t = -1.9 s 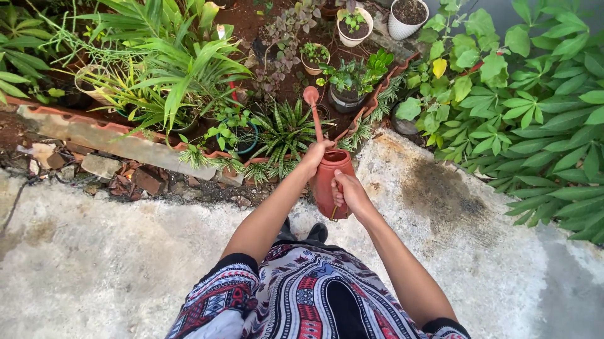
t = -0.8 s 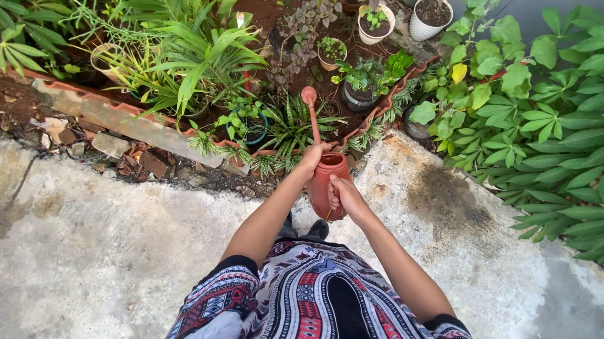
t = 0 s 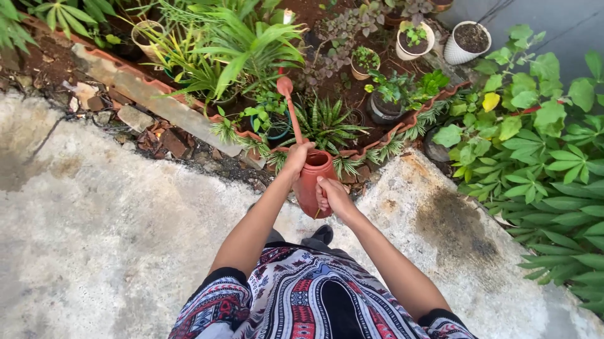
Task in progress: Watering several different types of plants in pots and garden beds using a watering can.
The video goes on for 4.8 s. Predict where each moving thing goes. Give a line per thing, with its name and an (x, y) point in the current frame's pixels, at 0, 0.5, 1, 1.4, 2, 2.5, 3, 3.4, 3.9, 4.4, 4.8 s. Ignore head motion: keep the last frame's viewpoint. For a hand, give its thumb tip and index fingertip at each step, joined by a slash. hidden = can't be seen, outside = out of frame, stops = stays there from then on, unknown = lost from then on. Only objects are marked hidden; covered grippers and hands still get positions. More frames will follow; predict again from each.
terracotta-red plastic watering can: (314, 172) (311, 168) (309, 166) (309, 163) (298, 160) (301, 157) (304, 149) (299, 149) (301, 147) (298, 141) (300, 142)
left hand: (318, 143)/(313, 147) (319, 138)/(314, 144) (315, 135)/(314, 144) (315, 133)/(313, 141) (301, 128)/(298, 135) (307, 125)/(302, 130) (311, 116)/(308, 119) (305, 114)/(304, 119) (305, 113)/(307, 120) (300, 107)/(299, 112) (308, 111)/(307, 115)
right hand: (320, 176)/(320, 191) (316, 171)/(315, 183) (313, 167)/(312, 181) (313, 165)/(312, 178) (302, 163)/(303, 177) (307, 162)/(307, 176) (307, 154)/(307, 169) (302, 153)/(302, 169) (304, 152)/(304, 167) (299, 146)/(299, 162) (303, 142)/(299, 158)

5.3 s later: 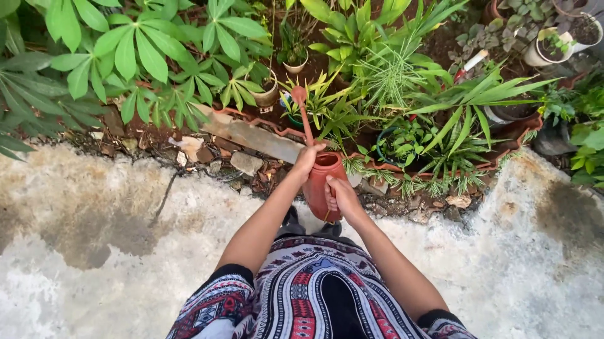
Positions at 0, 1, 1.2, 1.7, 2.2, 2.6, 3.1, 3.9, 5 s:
terracotta-red plastic watering can: (325, 173) (326, 176) (329, 173) (361, 122) (372, 116) (370, 118) (367, 119) (339, 123) (317, 135)
left hand: (329, 144)/(324, 147) (331, 147)/(330, 153) (336, 144)/(333, 149) (381, 90)/(374, 99) (390, 85)/(383, 92) (387, 88)/(380, 94) (385, 90)/(378, 98) (351, 90)/(347, 97) (319, 103)/(317, 111)
right hand: (329, 176)/(328, 190) (328, 179)/(327, 191) (331, 175)/(329, 187) (366, 123)/(357, 137) (377, 117)/(367, 130) (376, 119)/(365, 133) (372, 121)/(363, 135) (343, 128)/(337, 142) (321, 139)/(320, 153)

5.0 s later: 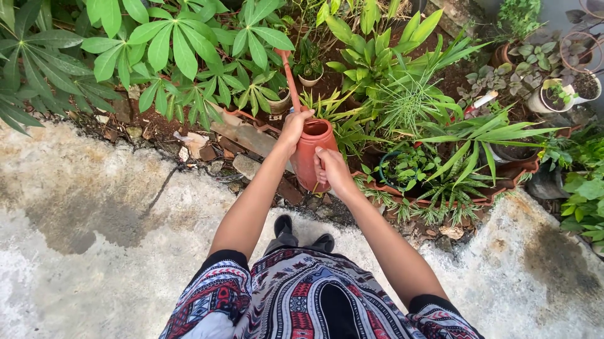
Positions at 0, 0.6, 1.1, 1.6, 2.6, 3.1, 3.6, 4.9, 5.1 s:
terracotta-red plastic watering can: (314, 143) (316, 159) (339, 185) (330, 190) (296, 179) (301, 173) (298, 171) (323, 155) (324, 151)
left hand: (318, 111)/(315, 119) (323, 129)/(320, 134) (354, 157)/(347, 158) (346, 163)/(341, 167) (296, 159)/(279, 161) (300, 162)/(286, 156) (297, 162)/(278, 153) (326, 147)/(309, 129) (328, 141)/(310, 123)
right hand: (319, 147)/(317, 161) (324, 162)/(322, 176) (339, 190)/(334, 202) (333, 195)/(328, 207) (315, 197)/(321, 210) (326, 197)/(332, 210) (322, 199)/(327, 212) (338, 192)/(336, 208) (338, 189)/(335, 204)

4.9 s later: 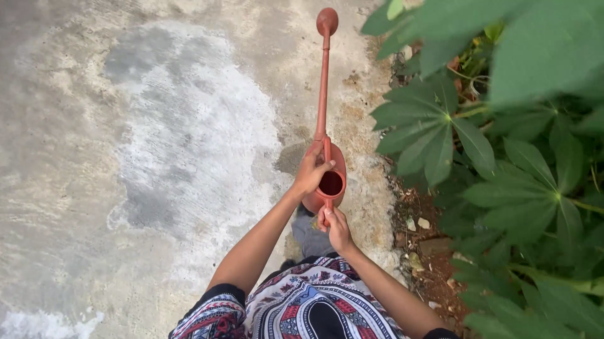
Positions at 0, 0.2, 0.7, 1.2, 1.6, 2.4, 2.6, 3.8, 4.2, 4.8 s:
terracotta-red plastic watering can: (327, 169) (329, 166) (337, 162) (338, 166) (348, 164) (356, 161) (361, 155) (389, 132) (377, 121) (383, 94)
left hand: (332, 163)/(324, 143) (335, 159)/(327, 138) (344, 155)/(337, 133) (350, 160)/(343, 139) (360, 160)/(355, 137) (367, 153)/(363, 131) (370, 152)/(366, 128) (404, 122)/(405, 102) (398, 97)/(397, 89) (406, 60)/(402, 71)
right hand: (327, 208)/(320, 222) (327, 204)/(320, 217) (334, 201)/(325, 213) (333, 205)/(324, 216) (343, 203)/(333, 214) (348, 198)/(339, 210) (351, 195)/(341, 206) (373, 165)/(361, 176) (372, 137)/(360, 149) (392, 90)/(378, 104)

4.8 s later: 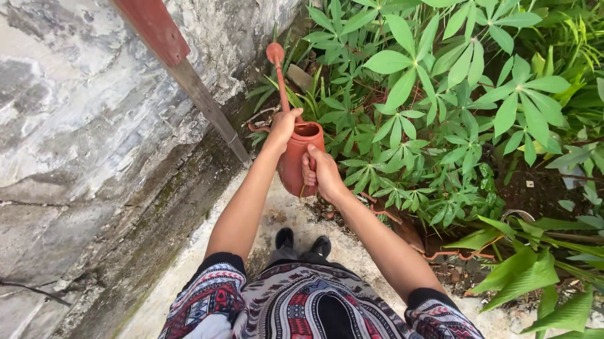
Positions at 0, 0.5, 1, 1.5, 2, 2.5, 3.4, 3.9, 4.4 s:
terracotta-red plastic watering can: (301, 147) (297, 147) (302, 145) (297, 144) (296, 146) (292, 148) (278, 195) (251, 206) (243, 208)
left hand: (303, 110)/(301, 116) (303, 111)/(299, 121) (312, 106)/(308, 114) (311, 104)/(308, 115) (308, 105)/(308, 122) (305, 108)/(305, 121) (279, 157)/(282, 164) (254, 171)/(256, 177) (248, 173)/(251, 177)
right hand: (310, 144)/(305, 161) (305, 144)/(299, 161) (310, 149)/(300, 165) (305, 143)/(293, 159) (305, 147)/(290, 160) (301, 152)/(288, 166) (282, 198)/(272, 213) (255, 209)/(246, 225) (244, 214)/(237, 231)

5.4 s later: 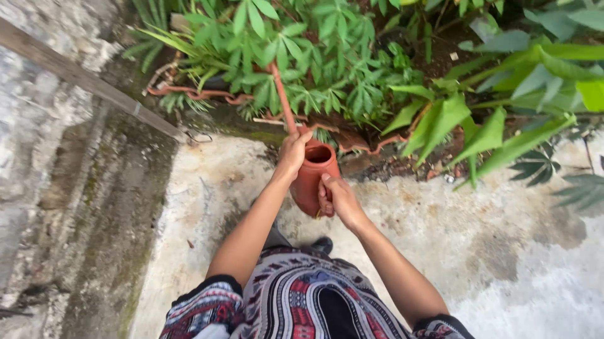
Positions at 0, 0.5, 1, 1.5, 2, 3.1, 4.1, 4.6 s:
terracotta-red plastic watering can: (314, 168) (346, 151) (368, 131) (379, 119) (376, 122) (393, 98) (411, 116) (377, 127)
left hand: (313, 133)/(311, 138) (355, 114)/(349, 124) (386, 102)/(378, 109) (396, 91)/(387, 101) (391, 95)/(382, 105) (414, 66)/(401, 74) (437, 86)/(427, 98) (394, 97)/(384, 107)
right hand: (326, 175)/(322, 194) (360, 158)/(351, 174) (381, 134)/(367, 149) (396, 118)/(381, 133) (391, 119)/(377, 136) (409, 94)/(395, 108) (424, 113)/(405, 124) (391, 127)/(376, 140)

